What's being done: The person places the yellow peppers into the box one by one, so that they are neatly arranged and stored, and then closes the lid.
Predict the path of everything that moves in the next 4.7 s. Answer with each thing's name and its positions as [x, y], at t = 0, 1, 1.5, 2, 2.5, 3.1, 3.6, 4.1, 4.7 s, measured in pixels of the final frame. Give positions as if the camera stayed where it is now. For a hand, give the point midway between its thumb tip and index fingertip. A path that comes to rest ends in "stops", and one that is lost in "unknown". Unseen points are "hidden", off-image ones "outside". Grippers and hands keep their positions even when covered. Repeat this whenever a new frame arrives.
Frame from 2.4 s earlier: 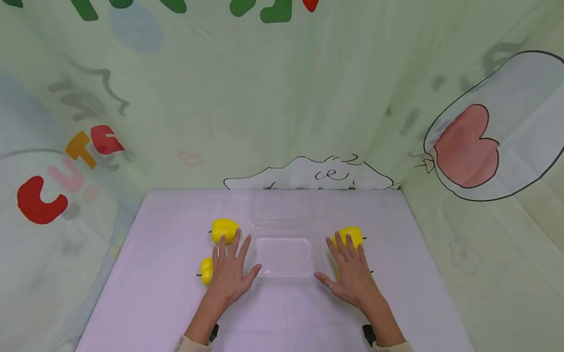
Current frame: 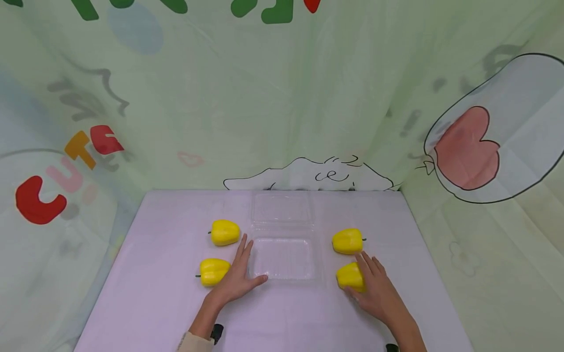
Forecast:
yellow bell pepper: [352, 276] [352, 276] [352, 276] [352, 276] [350, 275] [345, 268] [338, 263] [329, 259] [316, 258]
right hand: [363, 270] [364, 273] [365, 273] [365, 273] [363, 272] [358, 266] [351, 260] [343, 257] [329, 256]

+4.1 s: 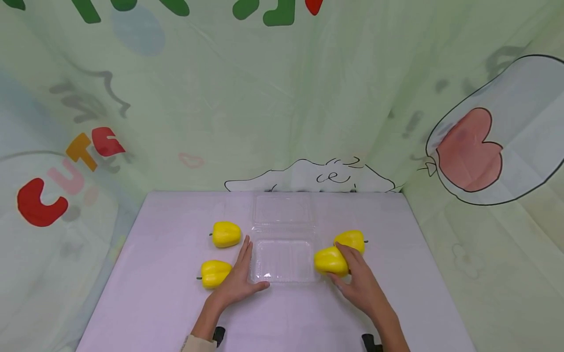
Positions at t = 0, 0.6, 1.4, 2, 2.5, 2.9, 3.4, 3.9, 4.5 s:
yellow bell pepper: [330, 261] [317, 260] [306, 262] [303, 264] [301, 266] stops
right hand: [344, 259] [331, 258] [320, 260] [316, 262] stops

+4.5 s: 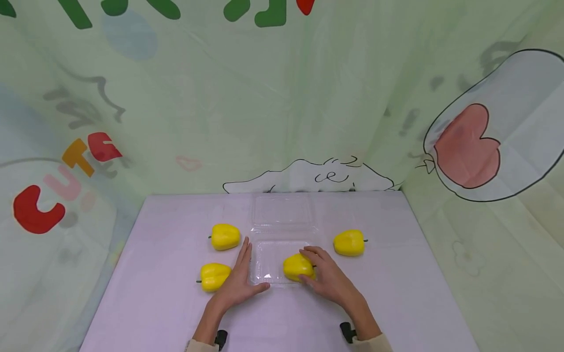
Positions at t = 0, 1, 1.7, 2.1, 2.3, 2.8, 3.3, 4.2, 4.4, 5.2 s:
right hand: [312, 264] [358, 242] [368, 241] stops

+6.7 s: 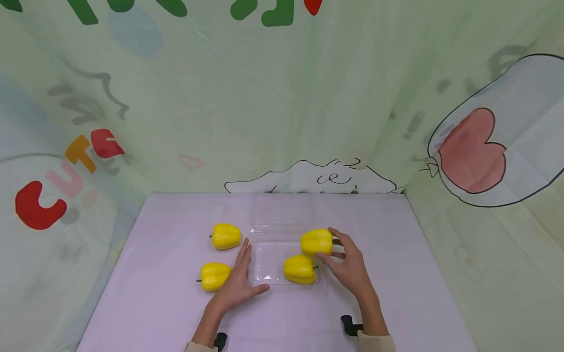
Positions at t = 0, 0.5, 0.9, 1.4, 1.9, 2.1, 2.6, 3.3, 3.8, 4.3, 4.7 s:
yellow bell pepper: [317, 242] [309, 242] [305, 240] [301, 240] [301, 240] [301, 241] stops
right hand: [335, 241] [327, 241] [324, 238] [318, 238] [319, 239] [319, 239] stops

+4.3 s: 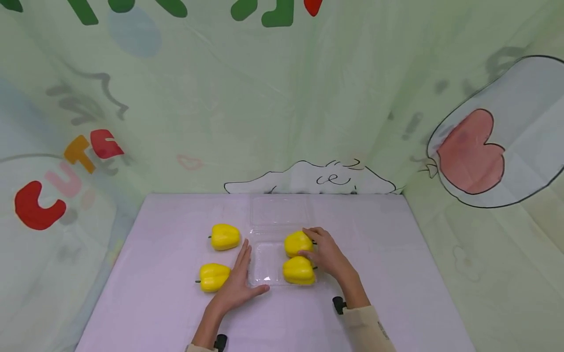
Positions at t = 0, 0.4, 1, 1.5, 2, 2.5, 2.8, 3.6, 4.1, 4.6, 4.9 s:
right hand: [314, 240] [314, 241] [314, 241] [313, 241] [315, 240] [324, 246] [325, 258] [321, 271] stops

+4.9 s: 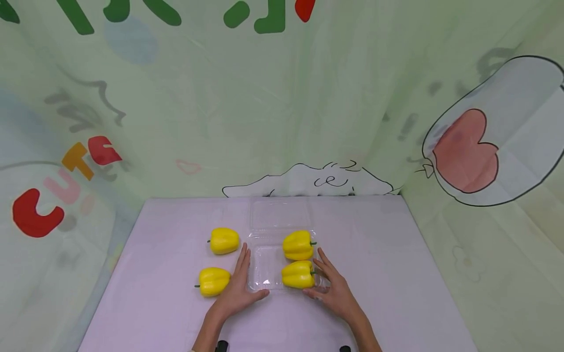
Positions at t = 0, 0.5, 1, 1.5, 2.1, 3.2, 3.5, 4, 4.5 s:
yellow bell pepper: [215, 282] [215, 282] [215, 282] [215, 282] [215, 282] [215, 282] [216, 282] [219, 277] [233, 273]
left hand: [273, 269] [273, 270] [261, 268] [231, 275] [221, 280] [221, 280] [222, 279] [227, 274] [240, 272]

